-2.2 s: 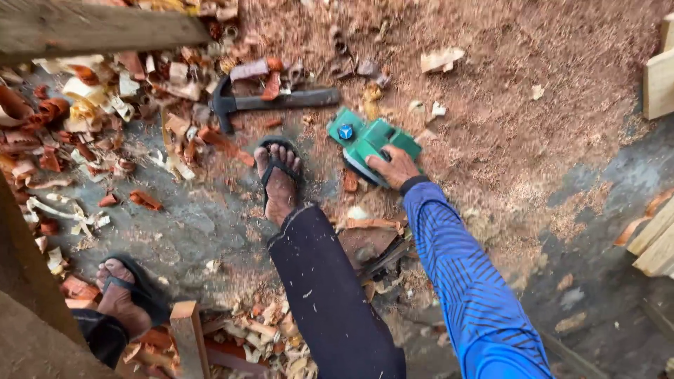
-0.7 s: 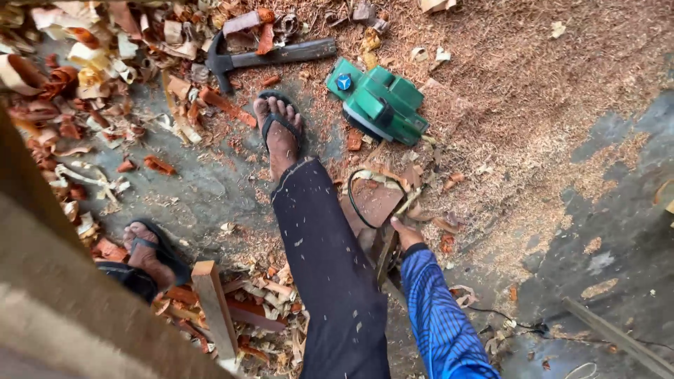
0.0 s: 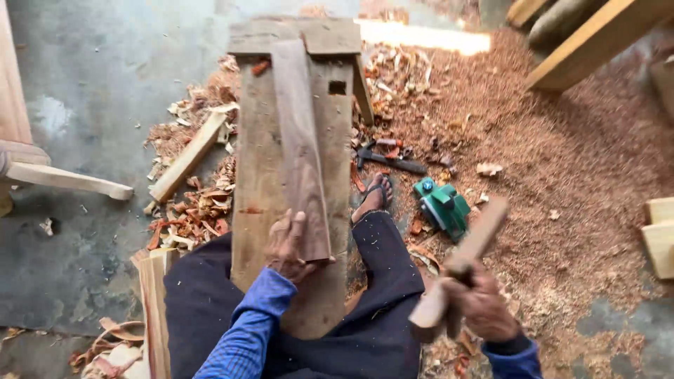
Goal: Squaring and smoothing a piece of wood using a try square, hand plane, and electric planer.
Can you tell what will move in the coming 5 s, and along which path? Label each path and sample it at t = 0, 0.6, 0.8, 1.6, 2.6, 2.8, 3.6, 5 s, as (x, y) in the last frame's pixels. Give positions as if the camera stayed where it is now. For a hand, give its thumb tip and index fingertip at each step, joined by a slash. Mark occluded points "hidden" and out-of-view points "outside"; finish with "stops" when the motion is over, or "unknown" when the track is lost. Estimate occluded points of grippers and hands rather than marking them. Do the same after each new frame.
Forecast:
wooden hand plane: (461, 268) (296, 186) (289, 192) (295, 212) (272, 198) (268, 212) (288, 41) (272, 83)
dark wood block: (300, 149) (272, 142) (261, 141) (202, 98) stops
left hand: (328, 255)/(283, 211) (229, 245)/(203, 205) (290, 228)/(267, 176) (307, 264)/(291, 205) (290, 247)/(282, 197) (289, 268)/(279, 216) (299, 106)/(288, 66) (299, 183)/(240, 148)
right hand: (451, 275)/(453, 275) (251, 231)/(261, 211) (306, 183)/(305, 173) (312, 251)/(336, 197) (302, 236)/(318, 190) (294, 263)/(317, 211) (310, 84)/(327, 52) (281, 128)/(309, 65)

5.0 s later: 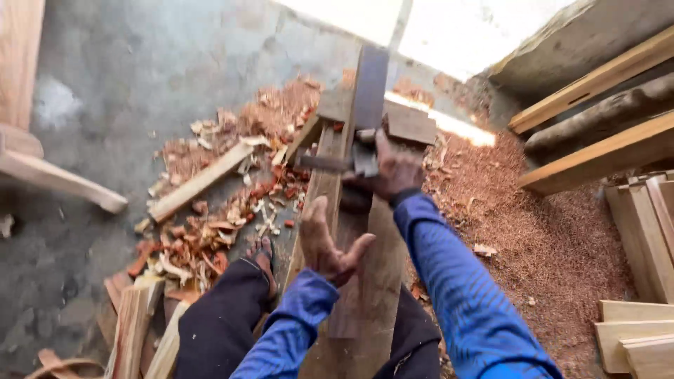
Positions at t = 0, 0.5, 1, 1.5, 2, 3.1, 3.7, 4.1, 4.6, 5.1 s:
wooden hand plane: (365, 132) (407, 245) (489, 332) (487, 313) (365, 277) (356, 200) (350, 99) (356, 178) (350, 199) (356, 127)
dark wood block: (350, 237) (373, 193) stops
left hand: (371, 227)/(321, 186) (368, 213)/(363, 180) (464, 368)/(484, 348) (167, 243)/(115, 236) (363, 360)/(340, 289) (343, 256)/(337, 211) (355, 157)/(337, 110) (347, 231)/(337, 184) (336, 263)/(328, 235) (344, 169)/(330, 156)
right hand: (347, 169)/(385, 118) (396, 299)/(428, 252) outside/(460, 360) (500, 358)/(475, 364) (350, 334)/(368, 294) (361, 248)/(358, 220) (351, 139)/(356, 116) (355, 222)/(358, 193) (346, 250)/(351, 226) (349, 159)/(363, 134)

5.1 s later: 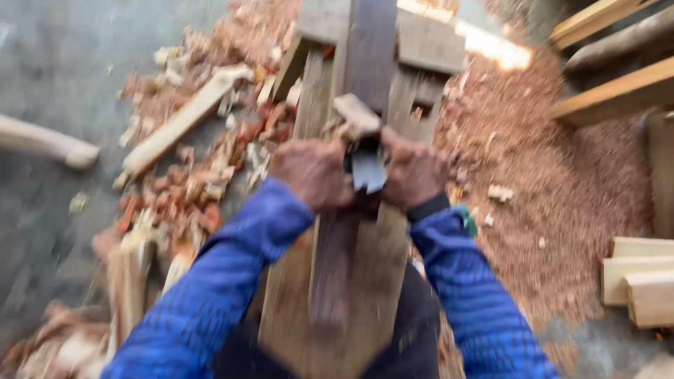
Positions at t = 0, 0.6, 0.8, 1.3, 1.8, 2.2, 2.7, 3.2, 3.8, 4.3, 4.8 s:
wooden hand plane: (368, 111) (371, 90) (360, 190) (383, 109) (385, 59) (391, 37) (379, 41) (368, 203) (363, 129) (372, 63) (350, 323)
dark wood block: (335, 247) (335, 247) (335, 247) (335, 247) (335, 247) (335, 247) (349, 220) (328, 231) stops
left hand: (352, 168)/(334, 151) (363, 154)/(349, 81) (350, 257)/(333, 197) (343, 185)/(358, 150) (371, 131)/(360, 69) (388, 128)/(363, 76) (368, 306)/(332, 247) (384, 316)/(330, 239) (350, 219)/(336, 140) (380, 158)/(349, 57) outside/(322, 317)
right hand: (359, 153)/(375, 119) (360, 149)/(388, 96) (355, 249)/(370, 219) (391, 186)/(398, 163) (378, 119)/(410, 67) (368, 135)/(397, 88) (351, 104)/(380, 66) (351, 251)/(371, 210) (371, 191)/(365, 164) (364, 117)/(390, 57) (361, 357)/(357, 329)

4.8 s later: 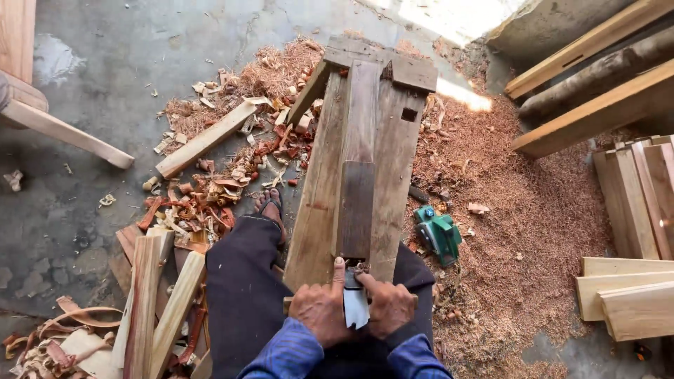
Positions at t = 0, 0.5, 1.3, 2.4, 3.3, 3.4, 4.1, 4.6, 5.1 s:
wooden hand plane: (356, 253) (372, 55) (379, 53) (383, 54) (341, 198) (354, 121) (352, 119) (412, 273) (423, 322)
dark wood block: (361, 142) (361, 142) (361, 142) (361, 142) (361, 142) (361, 142) (361, 142) (361, 142) (371, 170)
left hand: (355, 303)/(336, 243) (358, 149)/(352, 113) (380, 116)/(359, 48) (357, 78)/(357, 69) (328, 239)/(319, 189) (335, 167)/(333, 122) (345, 180)/(330, 101) (252, 194)/(225, 200) (360, 248)/(334, 209)
right hand: (364, 282)/(361, 259) (369, 140)/(378, 113) (371, 88)/(400, 38) (375, 68)/(391, 49) (342, 228)/(343, 208) (361, 160)/(360, 145) (361, 151)/(368, 137) (389, 326)/(417, 303) (419, 346)/(431, 343)

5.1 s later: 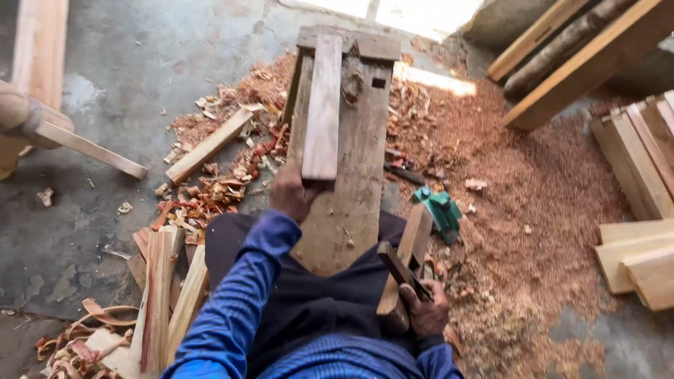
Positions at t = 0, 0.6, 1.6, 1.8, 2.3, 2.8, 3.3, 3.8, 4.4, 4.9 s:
wooden hand plane: (405, 265) (402, 261) (394, 259) (381, 237) (320, 182) (321, 114) (330, 56) (324, 52) (317, 232) (329, 46)
dark wood block: (323, 108) (313, 80) (307, 118) (313, 129) (303, 117) stops
left hand: (328, 186)/(302, 155) (323, 104)/(296, 92) (324, 185)/(304, 165) (319, 210)/(297, 186) (331, 256)/(303, 198) (317, 165)/(304, 128) (331, 83)/(315, 52) (333, 85)/(316, 44) (309, 274)/(298, 232) (332, 74)/(323, 55)
right hand: (402, 287)/(417, 287) (394, 282)/(410, 279) (392, 275)/(402, 264) (379, 266)/(394, 245) (319, 232)/(325, 199) (325, 158)/(325, 135) (328, 83)/(335, 66) (323, 84)/(335, 43) (323, 263)/(322, 240) (328, 65)/(337, 46)

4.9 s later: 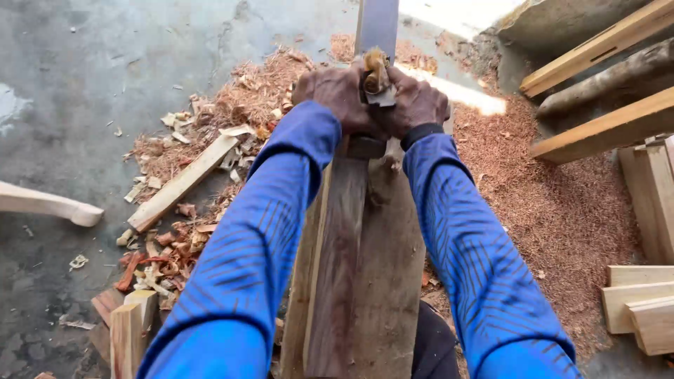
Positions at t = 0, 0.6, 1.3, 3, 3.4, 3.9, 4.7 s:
wooden hand plane: (374, 65) (361, 236) (370, 102) (360, 49) (349, 105) (340, 374) (369, 120)
left hand: (375, 115)/(362, 77) (349, 306)/(335, 243) (349, 136)/(342, 129) (329, 170)/(330, 147) (322, 164)/(331, 121) outside (327, 142)/(308, 96)
right hand: (369, 97)/(385, 63) (359, 294)/(367, 263) (368, 132)/(379, 96) (374, 132)/(378, 106) (346, 171)/(363, 97) outside (358, 172)/(389, 113)

